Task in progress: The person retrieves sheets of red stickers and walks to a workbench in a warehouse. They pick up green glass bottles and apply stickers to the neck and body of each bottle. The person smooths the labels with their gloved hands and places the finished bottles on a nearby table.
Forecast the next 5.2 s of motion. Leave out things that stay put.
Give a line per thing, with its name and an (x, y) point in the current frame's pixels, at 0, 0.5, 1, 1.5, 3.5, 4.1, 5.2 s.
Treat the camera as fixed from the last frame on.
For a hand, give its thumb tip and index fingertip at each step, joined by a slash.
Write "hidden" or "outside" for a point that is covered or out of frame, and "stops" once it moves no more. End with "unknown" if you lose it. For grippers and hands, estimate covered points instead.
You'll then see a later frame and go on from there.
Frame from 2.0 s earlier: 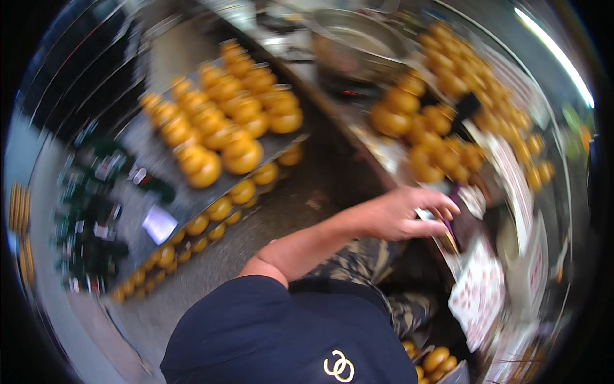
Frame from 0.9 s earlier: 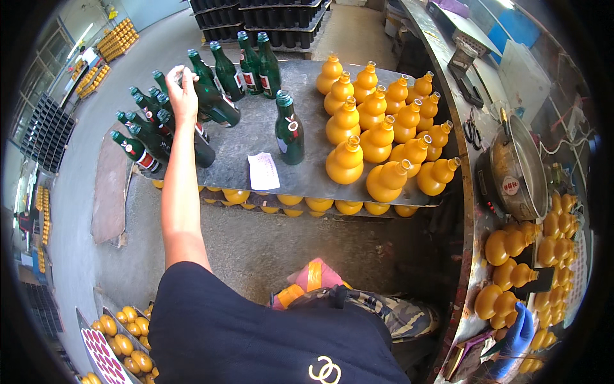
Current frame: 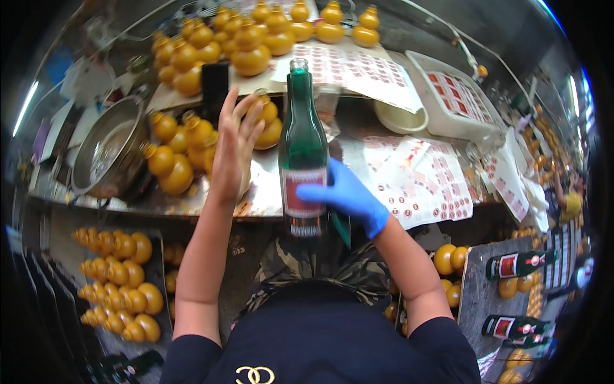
green glass bottle: (304, 158) (313, 135) (326, 127) (326, 127) (315, 136) stops
green plastic scraper: (341, 227) (343, 176) (414, 171) (413, 210) (355, 105) (353, 138) (350, 137)
white strip of medal stickers: (408, 158) (408, 158) (404, 155) (382, 143) (403, 128) stops
red and gold medal sticker: hidden hidden hidden (391, 169) (312, 103) stops
left hand: (230, 126)/(238, 91) (316, 186)/(298, 128) (369, 179)/(367, 149) (384, 136)/(383, 131) (308, 101)/(307, 103) (312, 105)/(306, 106) (309, 101)/(307, 105)
right hand: (299, 193)/(291, 167) (334, 131)/(336, 125) (414, 145)/(411, 145) (395, 176)/(389, 167) (315, 98)/(317, 92) (332, 115)/(316, 95) (345, 96)/(334, 94)

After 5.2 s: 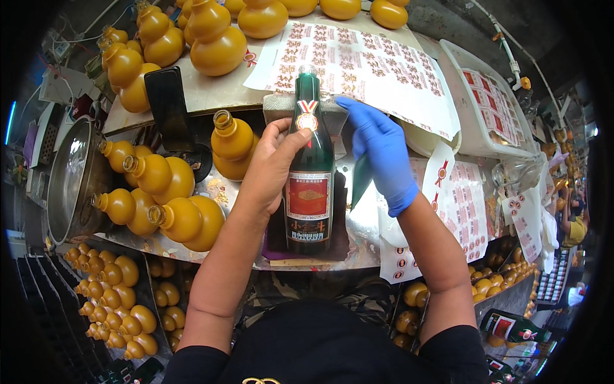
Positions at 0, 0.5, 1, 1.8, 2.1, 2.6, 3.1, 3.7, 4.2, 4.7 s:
green plastic scraper: (362, 180) (353, 184) (364, 157) (315, 99) (314, 73) (313, 134) (328, 88) (319, 114) (310, 141) (337, 87)
left hand: (304, 126)/(303, 123) (305, 105)/(317, 121) (303, 109)/(312, 117) (311, 125)/(303, 123) (318, 143)/(303, 130) (291, 144)/(307, 131) (314, 136)/(312, 127) (279, 123)/(308, 122) (259, 116)/(311, 122) (289, 119)/(309, 123)
right hand: (361, 113)/(344, 108) (345, 131)/(335, 106) (370, 105)/(346, 109) (318, 88)/(320, 69) (314, 87)/(311, 69) (325, 141)/(317, 128) (331, 90)/(335, 76) (308, 113)/(298, 108) (323, 150)/(312, 135) (339, 89)/(338, 76)

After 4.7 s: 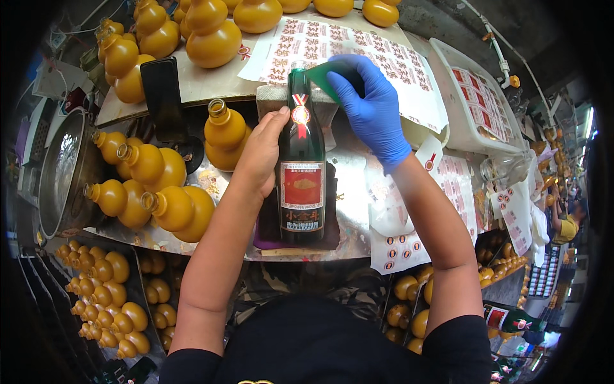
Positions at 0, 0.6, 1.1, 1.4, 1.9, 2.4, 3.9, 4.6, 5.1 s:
green glass bottle: (302, 165) (303, 167) (302, 162) (300, 160) (299, 162) (316, 221) outside stops
green plastic scraper: (329, 79) (303, 81) (322, 88) (320, 96) (319, 61) hidden outside hidden hidden
left hand: (281, 110)/(301, 115) (279, 104)/(307, 113) (288, 90)/(314, 109) (294, 87)/(316, 110) (282, 91)/(310, 109) (298, 167)/(303, 134) (424, 354)/(444, 333) (145, 368)/(140, 362) outside
right hand: (331, 80)/(331, 68) (303, 79)/(301, 64) (324, 86)/(331, 72) (326, 86)/(330, 74) (327, 67)/(333, 55) (346, 226)/(373, 186) outside (203, 345)/(197, 340) (189, 332)/(186, 330)

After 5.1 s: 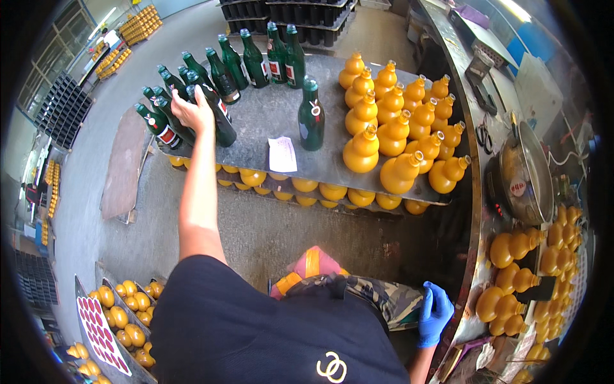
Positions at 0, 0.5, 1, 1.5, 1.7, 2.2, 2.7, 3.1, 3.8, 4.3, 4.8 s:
green glass bottle: (217, 118) (241, 139) (497, 343) (474, 358) (474, 351) (480, 374) (490, 373) (491, 382) outside (495, 376) (496, 378)
green plastic scraper: hidden (408, 328) (428, 368) outside (427, 381) outside outside hidden hidden hidden hidden
left hand: (199, 90)/(175, 91) (209, 68)/(228, 73) (548, 249)/(537, 279) (521, 311)/(513, 328) (523, 324)/(516, 324) (522, 351)/(524, 335) (461, 357)/(493, 352) (459, 373)/(491, 350) (463, 374)/(489, 340) (459, 371)/(485, 338) (460, 373)/(486, 344)
right hand: (429, 292)/(429, 286) (427, 302)/(427, 296) (439, 350)/(450, 313) (460, 371)/(460, 340) (461, 367)/(458, 337) outside/(459, 361) (468, 383)/(470, 381) unknown

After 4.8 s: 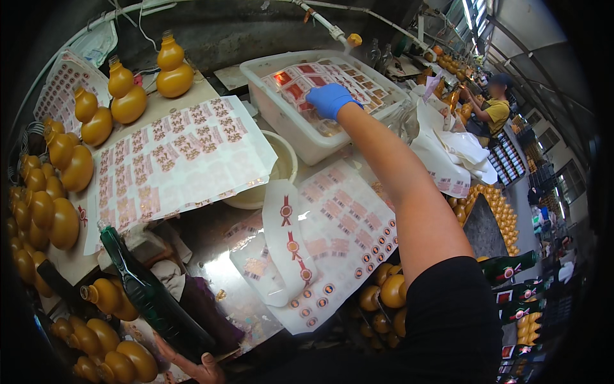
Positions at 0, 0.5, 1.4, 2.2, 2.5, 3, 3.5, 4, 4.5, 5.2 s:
green plastic scraper: hidden hidden hidden hidden hidden hidden (386, 108) (391, 120) (304, 361) (351, 181)
sheet of red and gold labels: (323, 88) (324, 89) (330, 88) (324, 93) (324, 92) (321, 92) (335, 94) (335, 97) (344, 165) (314, 95)
small gold label: hidden hidden hidden hidden hidden hidden hidden (350, 96) (229, 350) (242, 370)
left hand: (212, 354)/(157, 333) (211, 355)/(157, 333) (207, 353)/(153, 336) (205, 353)/(154, 340) (208, 353)/(154, 337) (211, 353)/(154, 338) (205, 345)/(156, 327) (205, 350)/(156, 331) (180, 360)/(218, 341) (231, 368)/(232, 357)
right hand: (319, 106)/(317, 105) (317, 99)/(319, 97) (313, 130)/(305, 126) (364, 121)/(367, 107) (355, 117)/(353, 108) (354, 90)/(351, 84) (361, 94)/(363, 89) (358, 95)/(352, 90) (251, 339)/(224, 339) (348, 123)/(346, 105)

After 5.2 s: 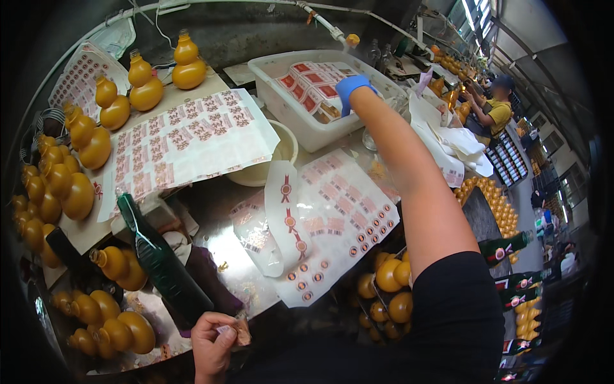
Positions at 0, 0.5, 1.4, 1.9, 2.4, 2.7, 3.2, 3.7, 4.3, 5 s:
green plastic scraper: (347, 161) (360, 109) (393, 149) (380, 201) (363, 212) (383, 173) (399, 210) (347, 275) (303, 355) (277, 357)
sheet of red and gold labels: (317, 88) (316, 86) (344, 99) (343, 120) (340, 128) (345, 133) (355, 192) (373, 186) stops
small gold label: (238, 332) (250, 313) (337, 155) (323, 123) (311, 98) (317, 164) (351, 212) (257, 290) (229, 341) (214, 328)
left hand: (227, 329)/(230, 319) (245, 309)/(242, 300) (327, 159)/(330, 152) (317, 118)/(327, 114) (302, 96)/(311, 100) (310, 158)/(312, 159) (347, 213)/(347, 212) (245, 289)/(250, 277) (216, 338)/(219, 327) (202, 337)/(195, 318)
right hand: (349, 115)/(346, 99) (334, 93)/(334, 89) (394, 84)/(397, 85) (402, 144)/(405, 140) (378, 177)/(361, 176) (414, 136)/(413, 133) (427, 186)/(438, 189) (354, 200)/(321, 210) (239, 334)/(240, 331) (223, 330)/(218, 321)

